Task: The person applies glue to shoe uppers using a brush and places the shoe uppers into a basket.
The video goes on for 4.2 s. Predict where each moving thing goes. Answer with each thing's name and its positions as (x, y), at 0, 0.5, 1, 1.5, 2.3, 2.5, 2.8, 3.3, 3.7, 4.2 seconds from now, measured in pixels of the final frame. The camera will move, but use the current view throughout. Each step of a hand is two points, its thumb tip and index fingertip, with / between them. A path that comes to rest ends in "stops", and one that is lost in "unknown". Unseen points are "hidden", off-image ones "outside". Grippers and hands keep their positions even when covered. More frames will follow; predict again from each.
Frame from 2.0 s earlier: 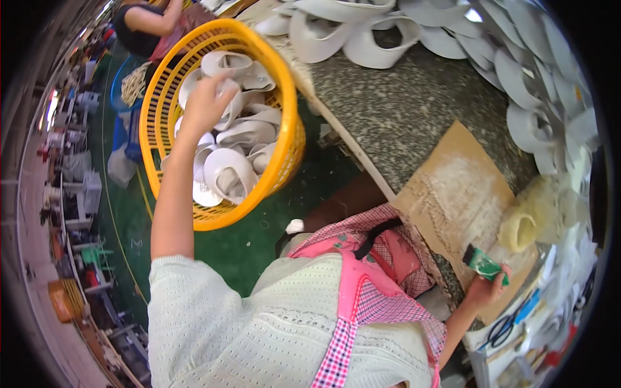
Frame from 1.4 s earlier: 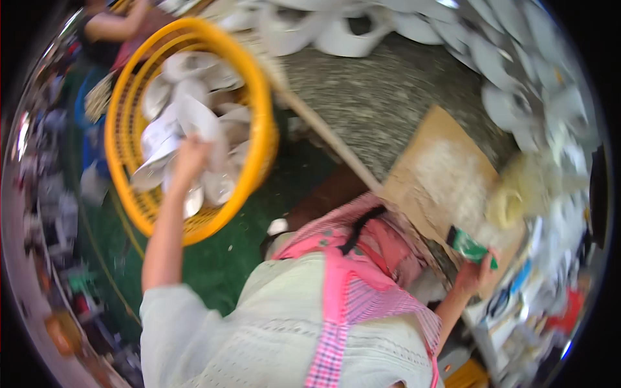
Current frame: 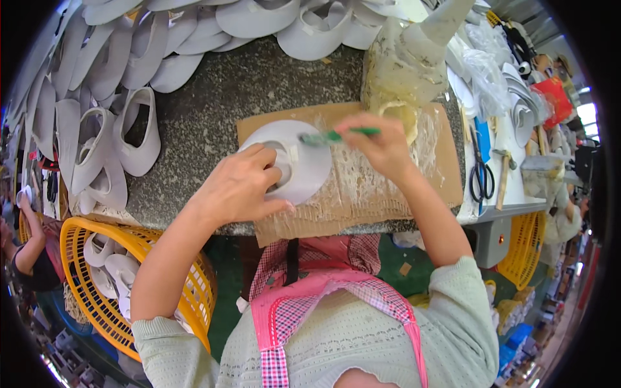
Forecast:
white shoe upper: (286, 163) (276, 126) (270, 149) (229, 155) (226, 155) (260, 159) (252, 163) (233, 203) (216, 194) (215, 202)
green glue brush: (338, 136) (438, 129) (370, 158) (303, 186) (351, 189) (388, 168) (395, 160) (398, 163) (322, 300) outside
left hand: (279, 207)/(272, 181) (243, 175)/(256, 151) (256, 164)/(268, 143) (152, 177)/(234, 138) (226, 173)/(243, 149) (293, 159)/(277, 161) (284, 219)/(270, 207) (292, 238)/(297, 220) (274, 211)/(272, 188) (284, 223)/(269, 189)
right hand: (344, 146)/(337, 139) (448, 132)/(447, 123) (391, 158)/(392, 146) (323, 205)/(320, 199) (374, 193)/(374, 187) (414, 172)/(412, 162) (419, 165)/(416, 152) (423, 168)/(422, 154) (381, 325)/(382, 331) outside

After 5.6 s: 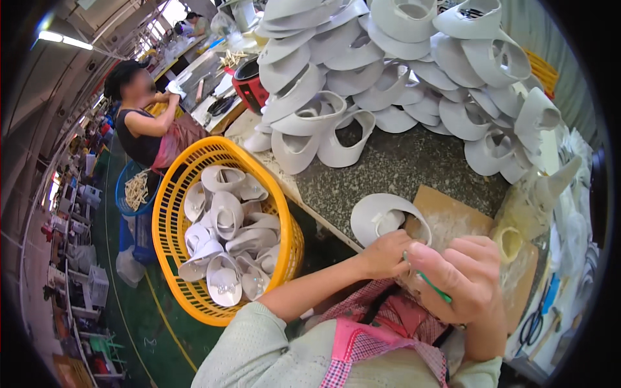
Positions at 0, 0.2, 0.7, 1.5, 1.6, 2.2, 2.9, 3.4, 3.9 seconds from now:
green glue brush: (430, 283) (436, 268) (446, 276) (437, 273) (438, 268) (443, 293) (415, 317) (427, 316) (500, 280)
right hand: (426, 274)/(412, 245) (436, 268)/(427, 238) (448, 277)/(446, 249) (440, 271)/(435, 245) (440, 268)/(436, 243) (445, 292)/(450, 274) (417, 351)/outside (433, 364)/outside (513, 281)/(515, 273)

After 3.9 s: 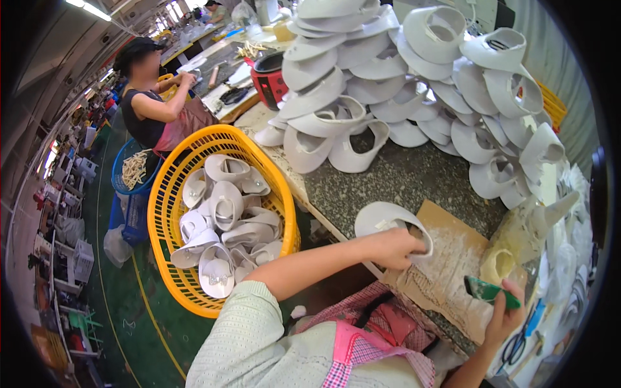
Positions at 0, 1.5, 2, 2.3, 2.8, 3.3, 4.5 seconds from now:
white shoe upper: (392, 228) (427, 245) (441, 241) (433, 236) (426, 241) (431, 253) (446, 247)
green glue brush: (491, 293) (473, 259) (446, 286) (461, 289) (425, 277) (437, 302) (494, 312)
left hand: (407, 260)/(421, 254) (393, 199)/(430, 213) (441, 212)/(450, 218) (441, 254)/(444, 241) (389, 235)/(391, 227) (398, 258)/(405, 247) (427, 246)/(438, 239)
right hand: (503, 295)/(506, 287) (471, 271)/(473, 266) (458, 287)/(459, 282) (463, 296)/(466, 291) (424, 284)/(429, 277) (446, 306)/(451, 297) (504, 323)/(509, 316)

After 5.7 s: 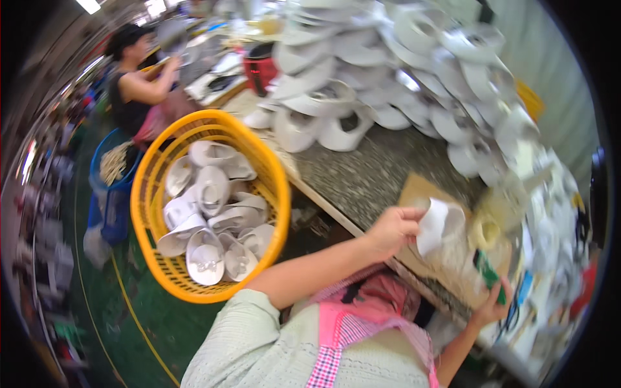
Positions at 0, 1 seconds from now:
white shoe upper: (440, 228) (436, 196)
left hand: (419, 229)/(429, 211) (409, 178)/(418, 166)

